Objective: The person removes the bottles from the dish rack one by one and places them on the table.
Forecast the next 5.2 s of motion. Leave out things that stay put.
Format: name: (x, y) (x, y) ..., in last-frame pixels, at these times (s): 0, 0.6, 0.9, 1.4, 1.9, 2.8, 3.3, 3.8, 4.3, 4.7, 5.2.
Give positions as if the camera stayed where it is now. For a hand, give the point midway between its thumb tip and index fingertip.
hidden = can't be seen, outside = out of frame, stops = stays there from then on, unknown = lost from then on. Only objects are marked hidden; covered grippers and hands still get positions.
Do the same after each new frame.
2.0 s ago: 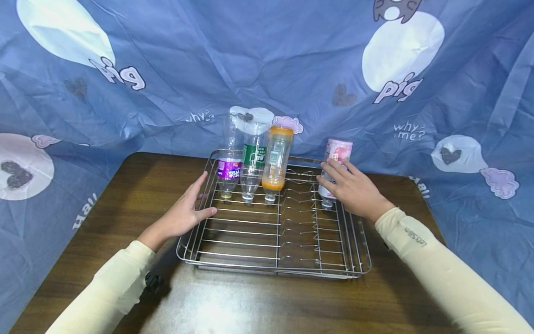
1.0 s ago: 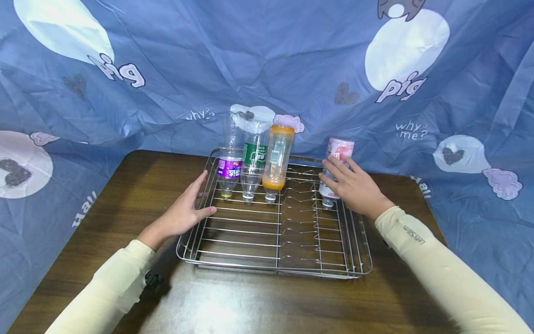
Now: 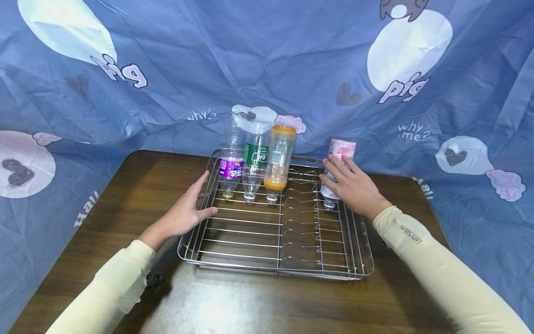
pink and white labeled plastic bottle: (337, 170) (337, 170) (337, 170) (339, 171) (340, 170) (344, 171) (348, 169) (351, 164) (354, 164) (353, 166) (352, 170)
right hand: (326, 180) (325, 179) (325, 180) (325, 180) (327, 179) (328, 178) (332, 176) (334, 172) (336, 170) (337, 174) (334, 176)

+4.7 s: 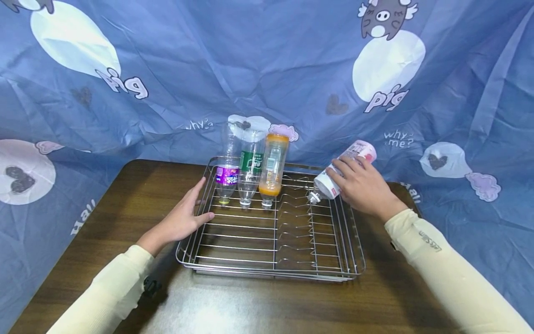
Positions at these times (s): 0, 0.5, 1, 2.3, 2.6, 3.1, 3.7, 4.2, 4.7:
pink and white labeled plastic bottle: (343, 171) (341, 174) (339, 176) (324, 179) stops
right hand: (328, 178) (326, 181) (324, 181) (316, 182) stops

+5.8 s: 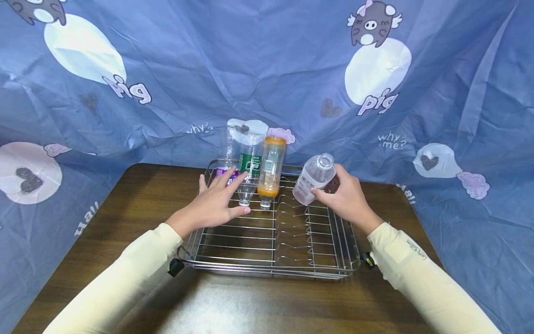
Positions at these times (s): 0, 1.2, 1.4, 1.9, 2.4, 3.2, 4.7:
pink and white labeled plastic bottle: (314, 179) (313, 179) (311, 181) (304, 188) (299, 191) (293, 199) (287, 204)
left hand: (247, 188) (254, 191) (254, 191) (255, 194) (259, 197) (262, 201) (268, 203)
right hand: (312, 179) (315, 175) (313, 176) (308, 181) (304, 184) (298, 191) (291, 195)

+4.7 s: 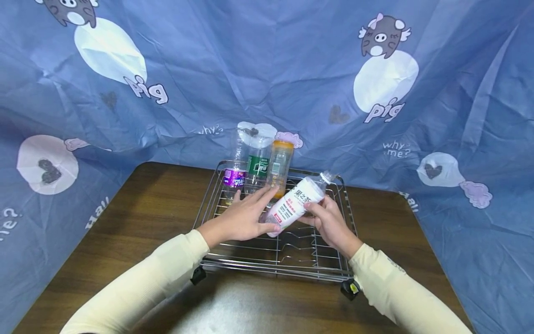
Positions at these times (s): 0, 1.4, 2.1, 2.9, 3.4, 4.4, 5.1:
pink and white labeled plastic bottle: (295, 205) (290, 205) (289, 205) (288, 205) (286, 206) (280, 200) (277, 197)
left hand: (277, 203) (280, 207) (279, 209) (277, 214) (276, 214) (269, 208) (266, 204)
right hand: (299, 197) (291, 200) (289, 200) (290, 200) (289, 202) (289, 210) (290, 211)

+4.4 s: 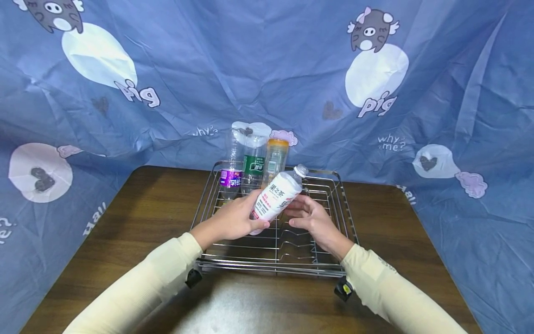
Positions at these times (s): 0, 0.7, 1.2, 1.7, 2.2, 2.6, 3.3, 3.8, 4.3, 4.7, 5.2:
pink and white labeled plastic bottle: (276, 199) (273, 196) (267, 194) (263, 192) (261, 192) (258, 191) (256, 190) (254, 189) (252, 188) (249, 188) (246, 186)
left hand: (265, 207) (263, 204) (259, 202) (255, 200) (253, 200) (252, 200) (249, 199) (247, 199) (245, 198) (244, 197) (240, 195)

